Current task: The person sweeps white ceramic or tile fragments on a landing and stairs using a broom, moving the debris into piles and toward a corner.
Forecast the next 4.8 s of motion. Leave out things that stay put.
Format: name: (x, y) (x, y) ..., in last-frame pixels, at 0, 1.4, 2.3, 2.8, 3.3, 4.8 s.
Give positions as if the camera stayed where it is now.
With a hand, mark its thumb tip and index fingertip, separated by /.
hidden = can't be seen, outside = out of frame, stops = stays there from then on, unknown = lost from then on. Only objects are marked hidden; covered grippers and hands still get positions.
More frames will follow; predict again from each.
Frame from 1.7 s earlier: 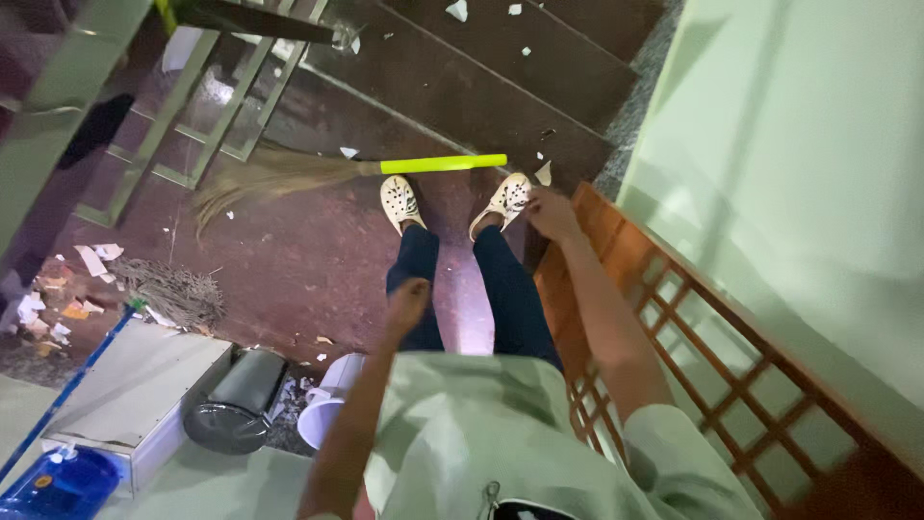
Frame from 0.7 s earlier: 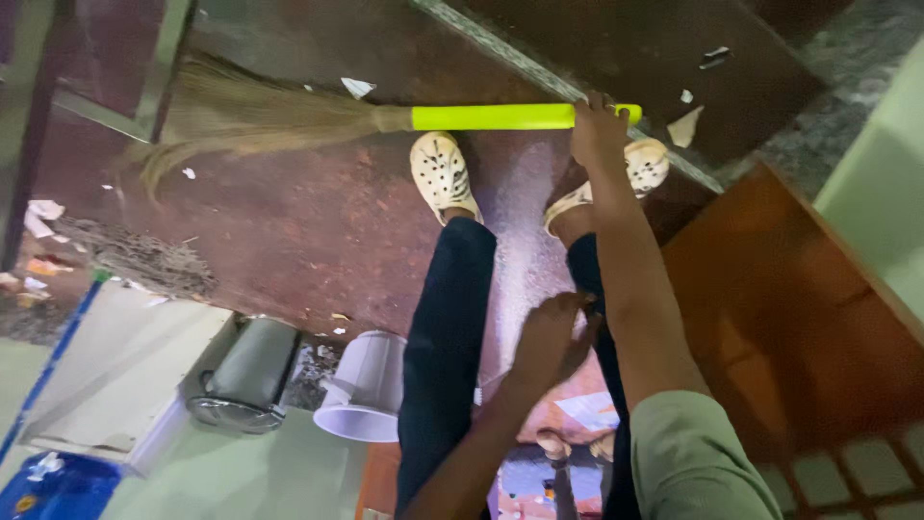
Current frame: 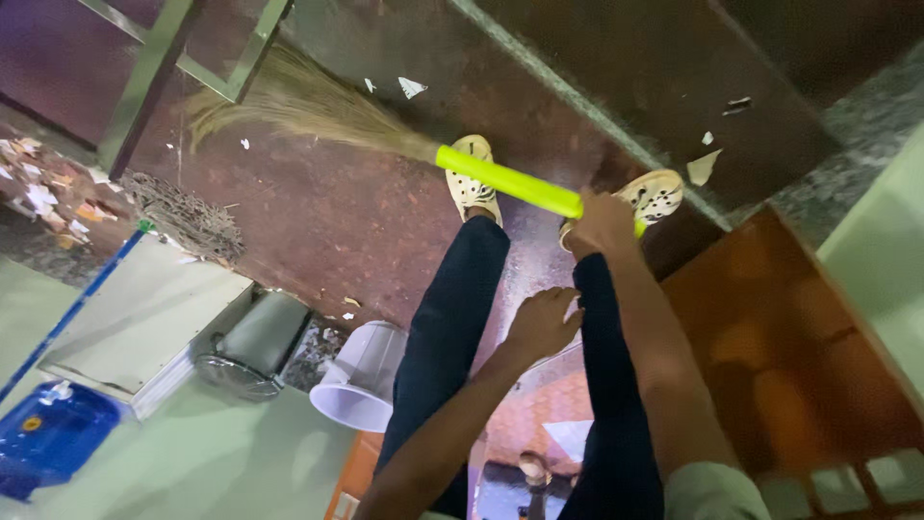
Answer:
grass broom with neon yellow handle: (433, 155) outside outside outside outside outside
left hand: (580, 317)/(576, 295) outside outside outside outside outside
right hand: (576, 227)/(586, 205) outside outside outside outside outside

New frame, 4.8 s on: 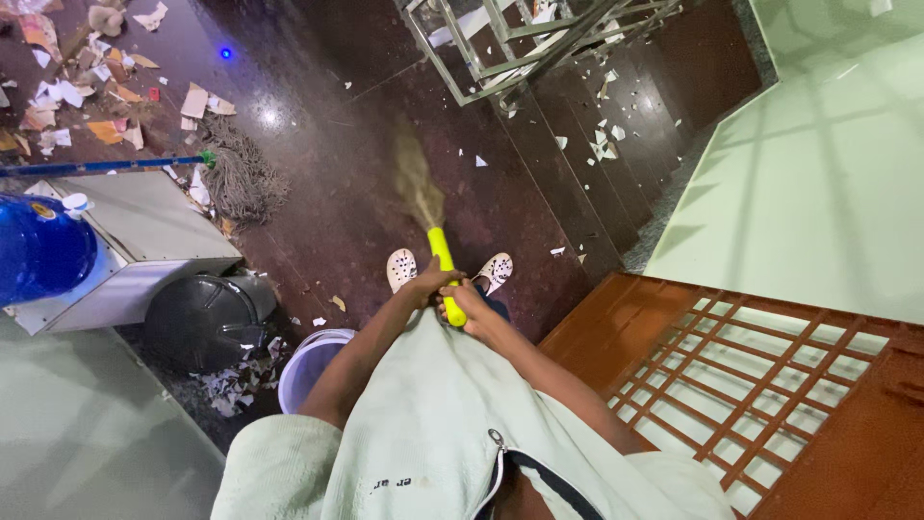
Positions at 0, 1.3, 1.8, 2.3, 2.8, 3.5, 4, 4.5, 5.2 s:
grass broom with neon yellow handle: (435, 228) (452, 199) (363, 131) (359, 104) (377, 70) (345, 31) (389, 61) (383, 74) (469, 143)
left hand: (463, 272)/(444, 258) (468, 253)/(453, 233) (420, 207)/(387, 186) (393, 147)/(377, 145) (390, 126)/(376, 121) (358, 83)/(347, 79) (373, 124)/(376, 122) (379, 132)/(374, 129) (437, 202)/(435, 198)
right hand: (440, 290)/(444, 282) (442, 267)/(446, 261) (406, 236)/(419, 208) (375, 171)/(380, 161) (362, 141)/(380, 137) (330, 95)/(344, 90) (334, 123)/(358, 127) (346, 135)/(363, 132) (407, 199)/(427, 196)

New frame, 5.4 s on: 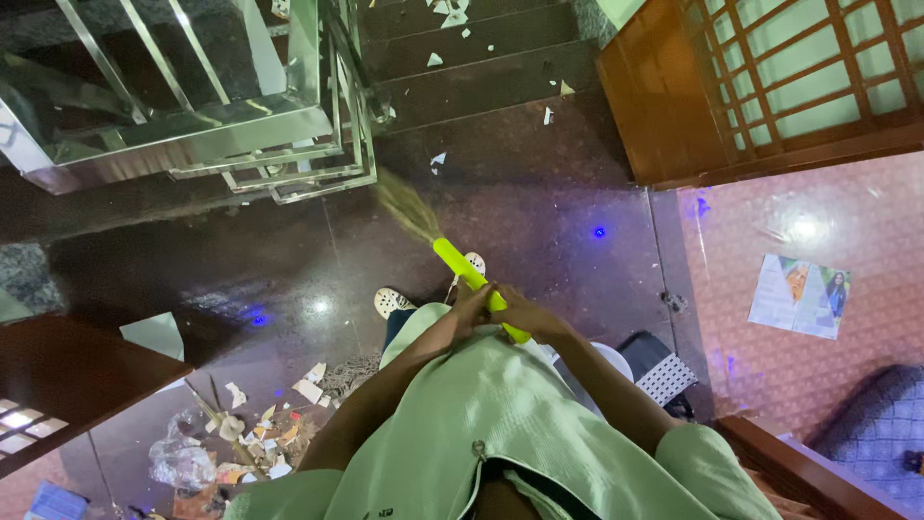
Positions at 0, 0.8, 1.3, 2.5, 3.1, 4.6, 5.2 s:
grass broom with neon yellow handle: (439, 241) (483, 223) (454, 238) (459, 180) (467, 191) (468, 318) (416, 346)
left hand: (497, 281)/(498, 286) (517, 271)/(505, 266) (508, 271)/(493, 268) (497, 246)/(493, 254) (478, 249)/(474, 247) (371, 334)/(390, 333) (350, 336)/(354, 338)
right hand: (490, 319)/(489, 292) (504, 302)/(508, 280) (505, 307)/(500, 280) (483, 273)/(496, 242) (447, 262)/(472, 245) (409, 315)/(392, 306) (378, 315)/(369, 310)

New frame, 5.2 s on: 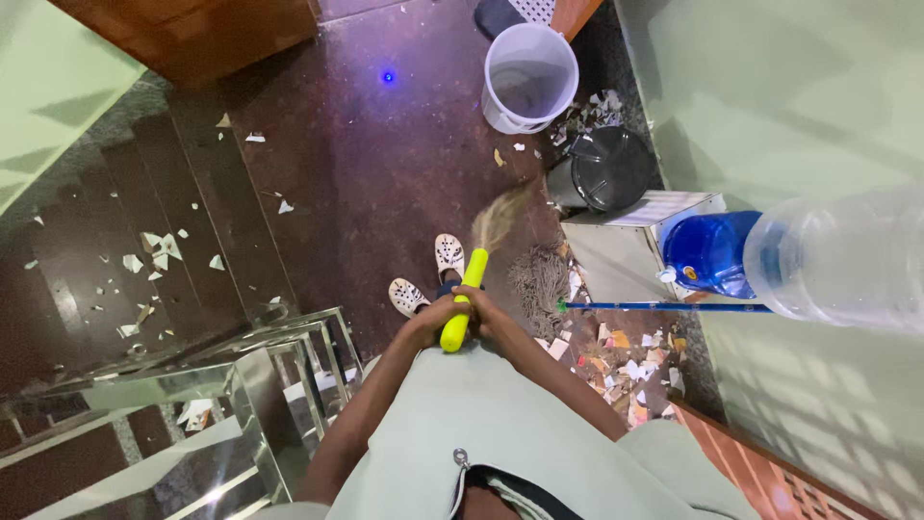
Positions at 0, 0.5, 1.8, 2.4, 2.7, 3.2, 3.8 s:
grass broom with neon yellow handle: (481, 250) (427, 250) (365, 279) (424, 221) (443, 218) (415, 178) (468, 124)
small tan scrap: (498, 157) (449, 145) (382, 144) (382, 144) (382, 144) (331, 125) (315, 140)
left hand: (471, 312)/(475, 309) (455, 317)/(451, 306) (439, 318)/(444, 315) (465, 309)/(454, 289) (478, 295)/(461, 278) (481, 233)/(474, 231) (502, 201)/(489, 203)
right hand: (454, 289)/(452, 298) (428, 303)/(433, 306) (414, 311)/(415, 307) (440, 283)/(441, 268) (443, 271)/(449, 260) (442, 236)/(442, 225) (471, 199)/(474, 185)

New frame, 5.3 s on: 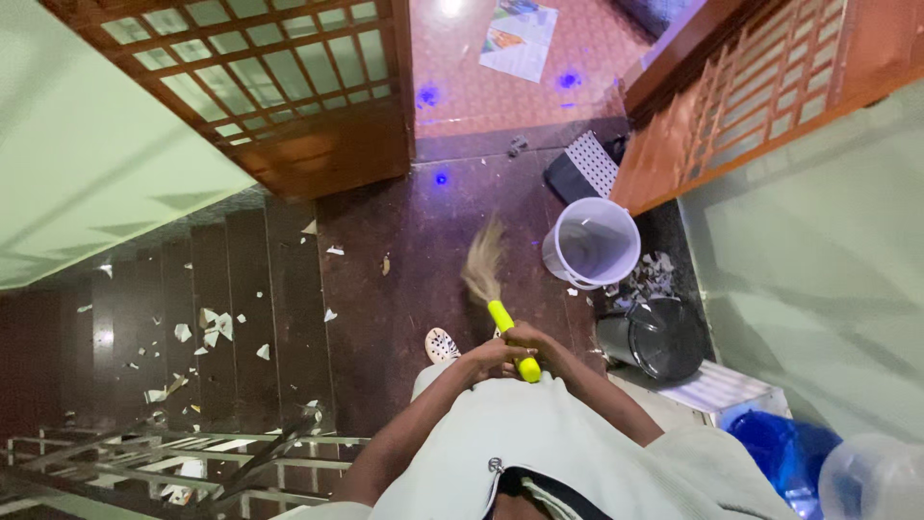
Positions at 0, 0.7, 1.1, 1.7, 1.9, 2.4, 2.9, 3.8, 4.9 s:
grass broom with neon yellow handle: (494, 302) (518, 251) (535, 254) (548, 214) (572, 196) (548, 228) (565, 200) (543, 223) (511, 237)
gray dust clump: (517, 146) (517, 146) (517, 146) (517, 146) (517, 146) (517, 146) (517, 146) hidden (419, 204)
left hand: (531, 353)/(532, 349) (550, 332)/(542, 318) (574, 298)/(570, 300) (612, 269)/(582, 266) (620, 263)/(589, 251) (605, 268)/(593, 266) (619, 266)/(604, 260) (609, 272)/(606, 272) (589, 268)/(568, 268)
right hand: (498, 334)/(497, 332) (511, 303)/(518, 285) (535, 289)/(537, 284) (563, 266)/(565, 250) (572, 254)/(572, 246) (564, 265)/(558, 256) (580, 258)/(577, 244) (579, 267)/(568, 255) (545, 272)/(534, 264)

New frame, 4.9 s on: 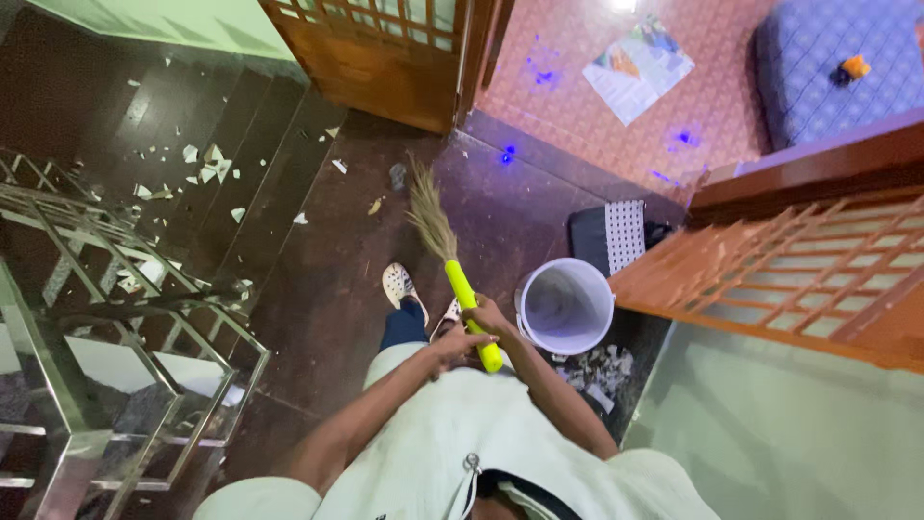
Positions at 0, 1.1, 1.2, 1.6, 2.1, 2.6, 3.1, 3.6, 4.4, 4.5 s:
grass broom with neon yellow handle: (452, 261) (406, 231) (399, 227) (405, 217) (368, 217) (383, 205) (364, 205) (381, 177) (393, 109) (396, 109)
gray dust clump: (397, 176) (360, 164) (360, 164) (360, 164) (325, 163) (358, 174) stops
left hand: (494, 339)/(484, 325) (437, 298)/(440, 296) (431, 296)/(437, 294) (426, 295)/(427, 284) (411, 281)/(409, 281) (407, 276)/(407, 271) (404, 268)/(406, 266) (413, 242)/(414, 240) (466, 156)/(449, 163) (465, 153)/(446, 165)
right hand: (462, 314)/(462, 300) (419, 280)/(425, 269) (417, 278)/(422, 268) (418, 275)/(422, 265) (383, 267)/(392, 255) (388, 255)/(398, 245) (377, 250)/(383, 242) (393, 229)/(402, 215) (430, 168)/(431, 146) (433, 167)/(435, 148)

